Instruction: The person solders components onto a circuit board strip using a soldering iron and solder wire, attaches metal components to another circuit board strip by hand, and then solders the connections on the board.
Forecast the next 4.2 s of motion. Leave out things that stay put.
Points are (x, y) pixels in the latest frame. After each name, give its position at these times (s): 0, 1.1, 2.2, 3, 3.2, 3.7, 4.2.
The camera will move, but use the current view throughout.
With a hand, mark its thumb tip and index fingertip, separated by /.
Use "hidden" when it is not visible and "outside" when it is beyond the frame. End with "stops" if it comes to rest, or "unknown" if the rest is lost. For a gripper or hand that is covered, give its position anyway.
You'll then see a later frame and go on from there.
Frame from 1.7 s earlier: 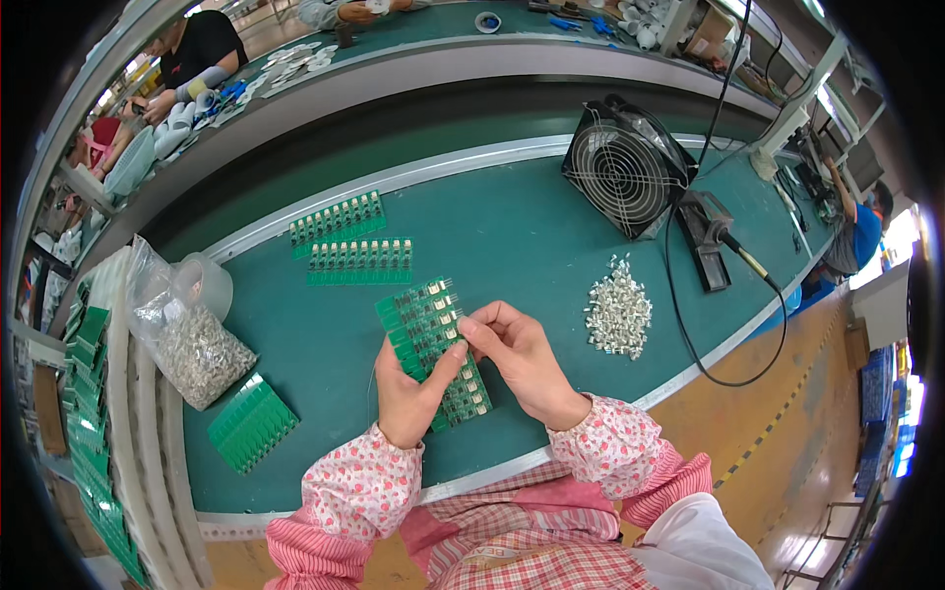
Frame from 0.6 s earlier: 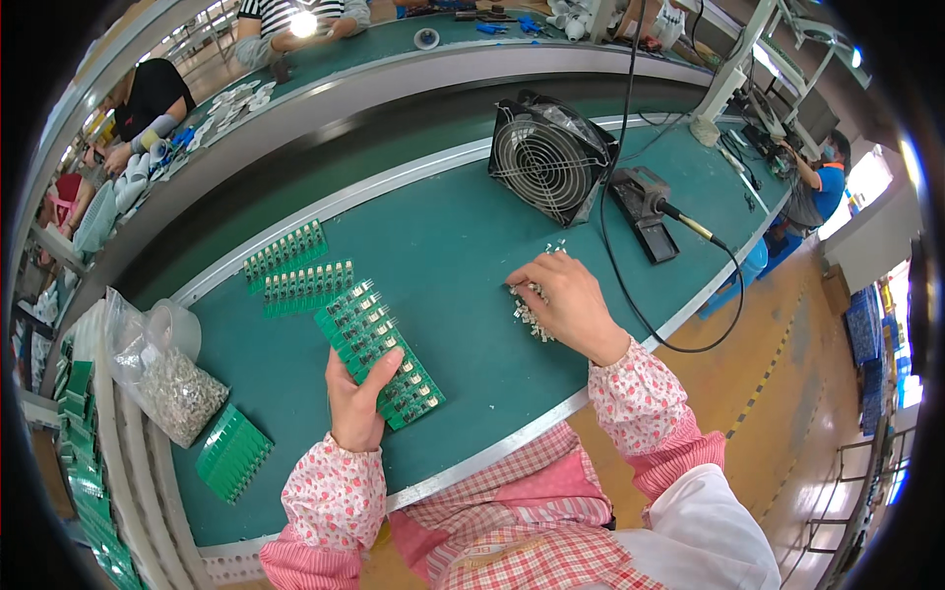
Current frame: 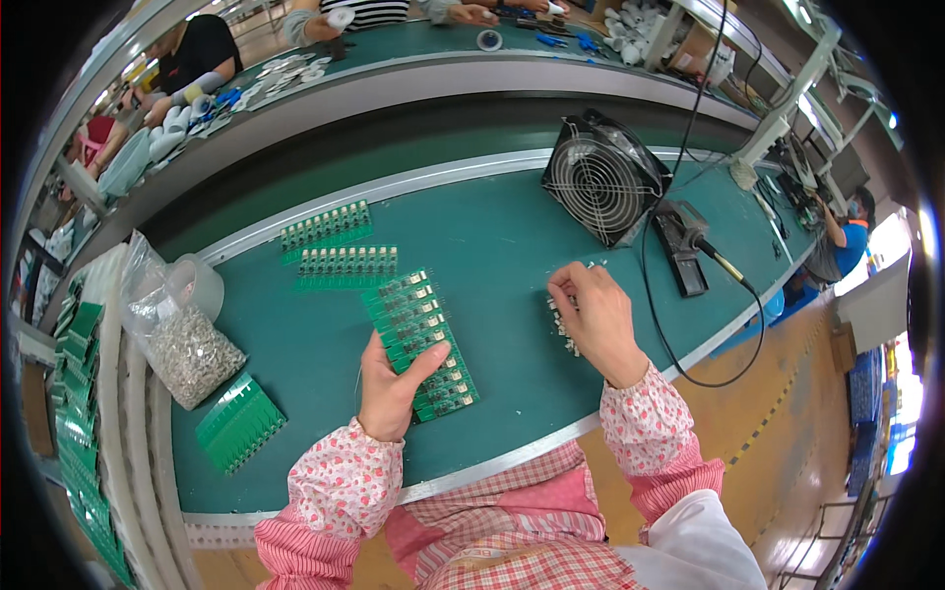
right hand: (550, 300)/(559, 295) (477, 313)/(473, 309) (446, 334)/(446, 335) (540, 290)/(549, 271) (568, 280)/(574, 268) (484, 311)/(477, 303) (484, 322)/(476, 312)

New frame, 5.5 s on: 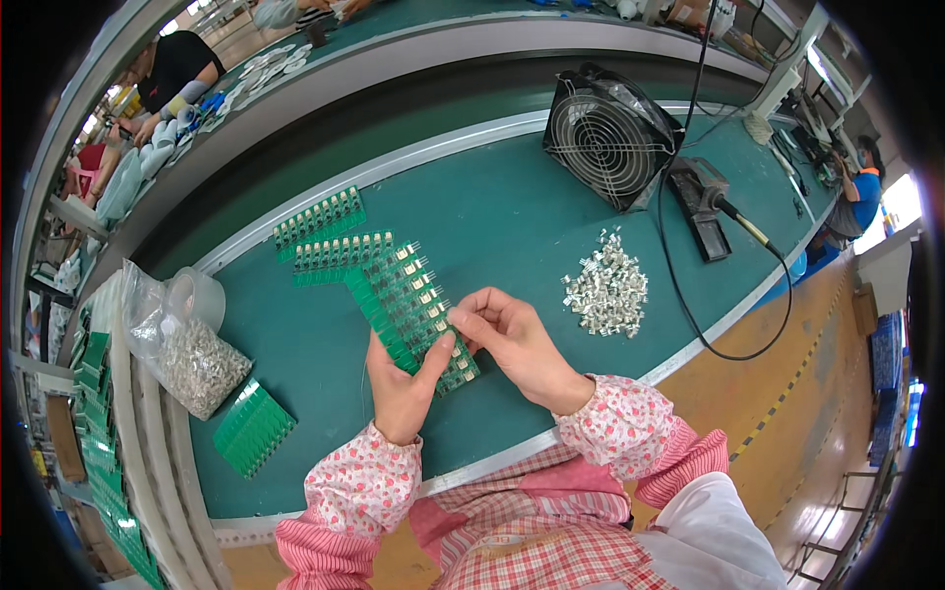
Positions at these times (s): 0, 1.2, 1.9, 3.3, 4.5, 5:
left hand: (447, 337)/(419, 306) (460, 340)/(430, 303) (450, 342)/(414, 299) (448, 335)/(413, 299) (449, 331)/(438, 313) (453, 338)/(444, 321)
right hand: (457, 316)/(454, 318) (544, 281)/(541, 263) (482, 314)/(481, 309) (485, 321)/(492, 306) (471, 328)/(476, 306) (471, 333)/(474, 316)

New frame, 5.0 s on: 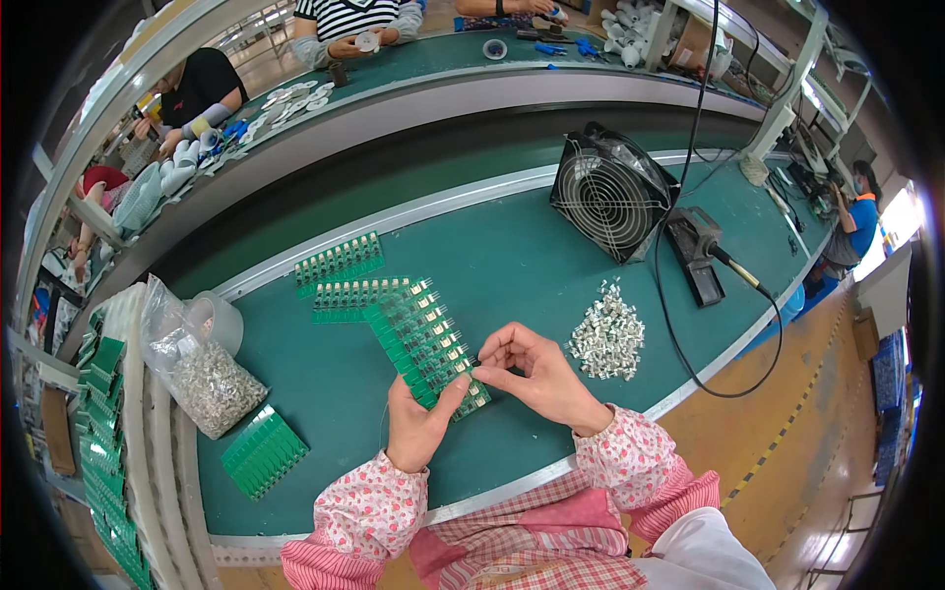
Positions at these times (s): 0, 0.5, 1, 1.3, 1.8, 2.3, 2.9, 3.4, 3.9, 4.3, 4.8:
left hand: (463, 378)/(455, 362) (466, 385)/(454, 368) (490, 389)/(483, 371) (490, 381)/(477, 357) (468, 382)/(457, 363) (465, 374)/(454, 358) (457, 372)/(448, 359) (463, 378)/(454, 366) (478, 390)/(466, 373) (459, 375)/(443, 355) (464, 374)/(450, 355)
right hand: (480, 374)/(483, 358) (482, 380)/(481, 373) (501, 376)/(499, 363) (584, 354)/(584, 334) (579, 342)/(582, 335) (508, 343)/(508, 337) (503, 356)/(494, 346) (483, 376)/(485, 375) (483, 378)/(486, 375) (583, 351)/(586, 342) (529, 356)/(530, 354)

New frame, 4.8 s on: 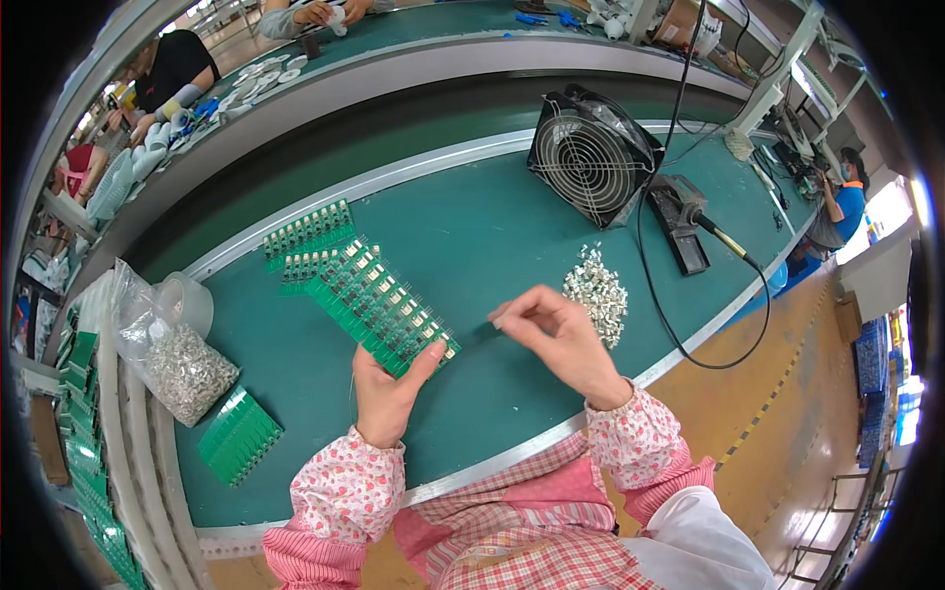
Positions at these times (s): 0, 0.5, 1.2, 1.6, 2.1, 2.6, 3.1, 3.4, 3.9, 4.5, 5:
green circuit board strip: (382, 307) (382, 310) (384, 311) (375, 316) (370, 336) (452, 349) (477, 382) (490, 390) (503, 422) stops
solder wire: hidden hidden hidden hidden hidden (356, 309) (383, 349) (397, 366) (375, 453) (488, 518) (478, 544)
left hand: (437, 344)/(423, 324) (437, 348)/(421, 330) (443, 351)/(425, 329) (440, 360)/(416, 330) (446, 370)/(422, 341) (420, 370)/(384, 314) (421, 394)/(413, 374) (428, 410)/(423, 393) (436, 454)/(442, 439) (523, 501)/(521, 494) outside
right hand: (506, 324)/(507, 322) (462, 347)/(463, 346) (463, 352)/(470, 349) (459, 354)/(464, 352) (462, 369)/(449, 365) (532, 379)/(534, 366) (553, 390)/(556, 377) (567, 388)/(566, 374) (580, 412)/(575, 402) (548, 503)/(557, 493) (729, 299)/(723, 335)

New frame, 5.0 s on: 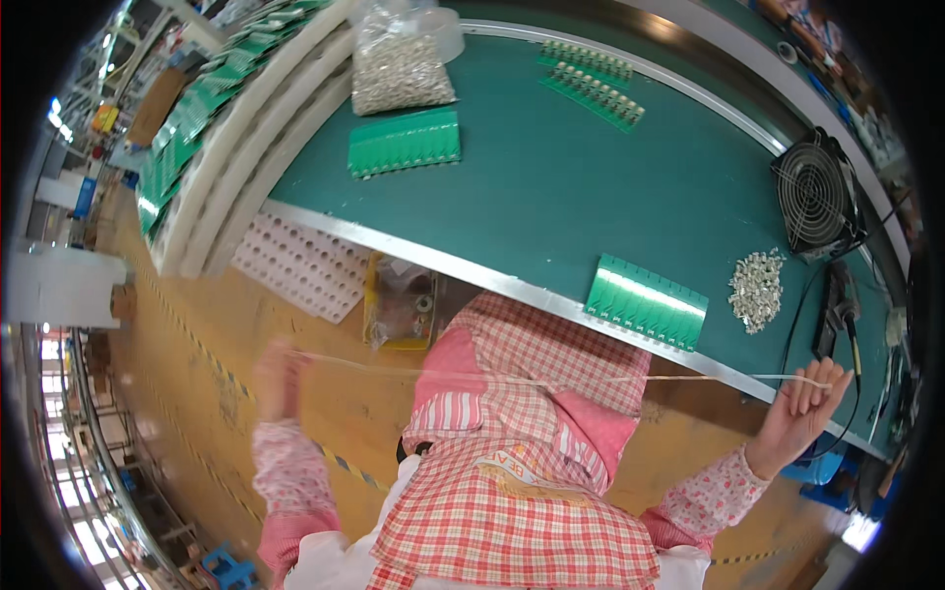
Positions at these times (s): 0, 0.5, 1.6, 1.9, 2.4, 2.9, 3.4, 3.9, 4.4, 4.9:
soldering iron: (853, 339) (853, 339) (815, 429) (747, 425) (740, 420) stops
solder wire: (554, 382) (612, 391) (618, 338) (620, 339) (619, 340) (621, 340) (620, 334) (614, 329) (615, 343) (605, 324)
left hand: (283, 351)/(293, 357) (464, 383)/(381, 312) (656, 358)/(644, 361) (656, 364)/(643, 365) (658, 365)/(647, 365) (660, 365)/(650, 365) (661, 363)/(650, 363) (655, 361)/(640, 362) (654, 362)/(645, 361) (644, 357)/(630, 356)
right hand: (846, 375)/(825, 399) (591, 374)/(604, 379) (818, 411)/(820, 411) (749, 427)/(747, 420) (736, 418)/(735, 411) (738, 418)/(735, 412) (736, 423)/(736, 418) (729, 418)/(729, 412) (729, 416)/(728, 412) (736, 421)/(738, 416)

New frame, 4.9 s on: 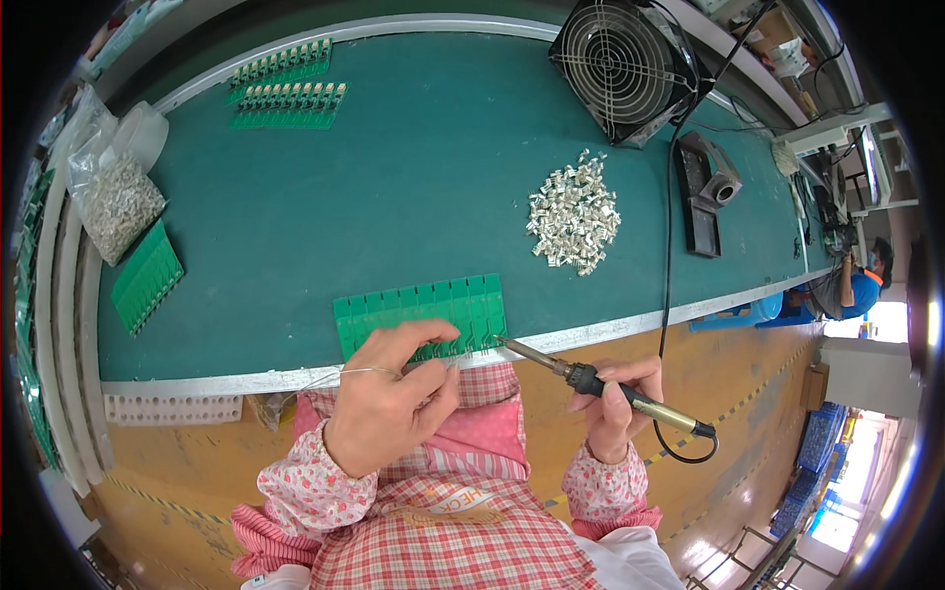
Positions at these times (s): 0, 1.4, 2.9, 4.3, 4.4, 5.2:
soldering iron: (608, 386) (579, 391) (559, 398) (535, 303) (538, 305) (568, 396)
solder wire: (378, 369) (374, 373) (367, 376) (364, 311) (368, 315) (324, 377)
left hand: (447, 376)/(425, 388) (441, 379)/(426, 385) (426, 381)/(410, 386) (383, 358)/(355, 347) (382, 356)/(356, 348) (393, 379)/(376, 386)
right hand: (608, 385)/(611, 372) (576, 390)/(582, 376) (552, 394)/(560, 381) (507, 333)/(517, 289) (510, 334)/(518, 291) (540, 404)/(549, 387)

